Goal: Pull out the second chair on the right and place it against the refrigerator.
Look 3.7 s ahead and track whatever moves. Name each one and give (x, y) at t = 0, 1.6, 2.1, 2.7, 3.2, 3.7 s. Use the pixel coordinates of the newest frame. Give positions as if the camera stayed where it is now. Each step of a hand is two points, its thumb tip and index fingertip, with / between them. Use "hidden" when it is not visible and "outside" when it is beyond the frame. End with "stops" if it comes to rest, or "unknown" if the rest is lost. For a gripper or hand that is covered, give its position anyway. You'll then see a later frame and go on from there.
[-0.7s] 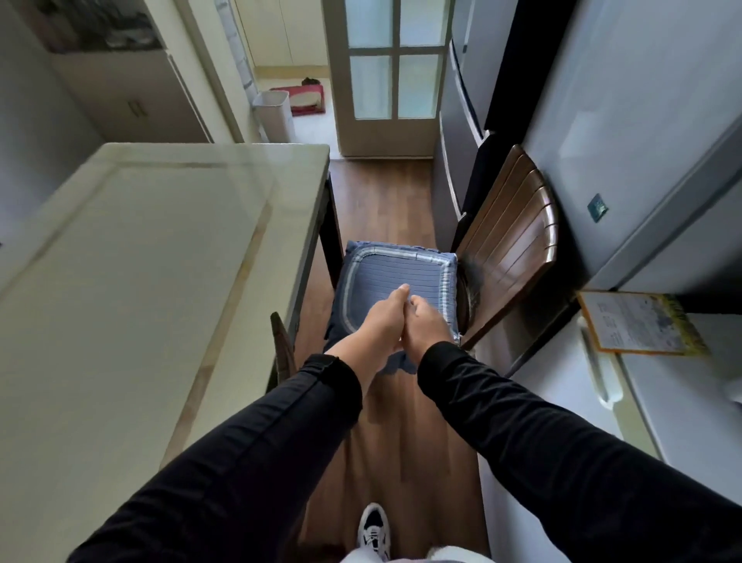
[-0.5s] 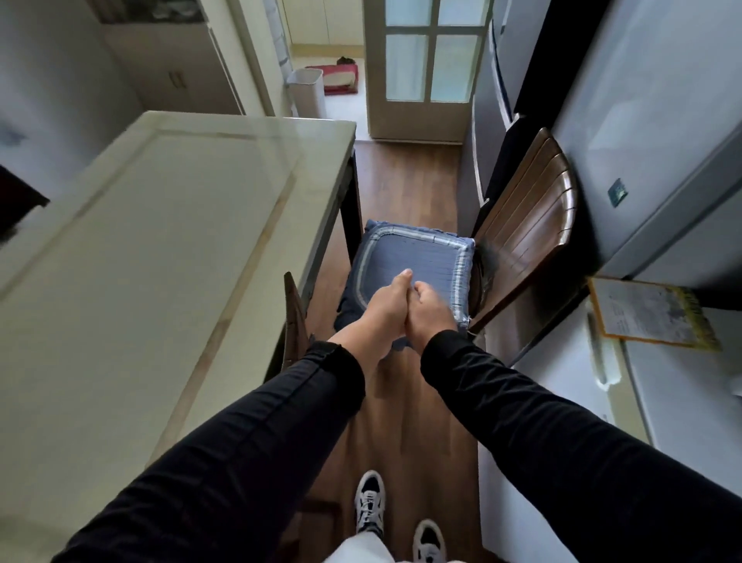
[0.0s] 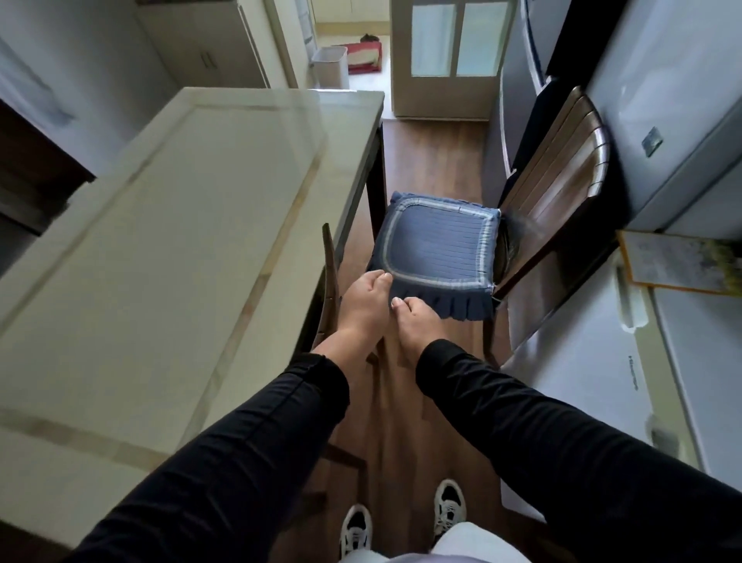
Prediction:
wooden chair with blue seat cushion: (329, 296) (358, 306) (401, 318) (474, 334) (521, 348) (538, 361)
left hand: (387, 274)/(395, 278) (345, 366)/(336, 357) (432, 390)/(418, 389) (561, 428)/(548, 428) (649, 453)/(626, 449) (692, 475)/(668, 463)

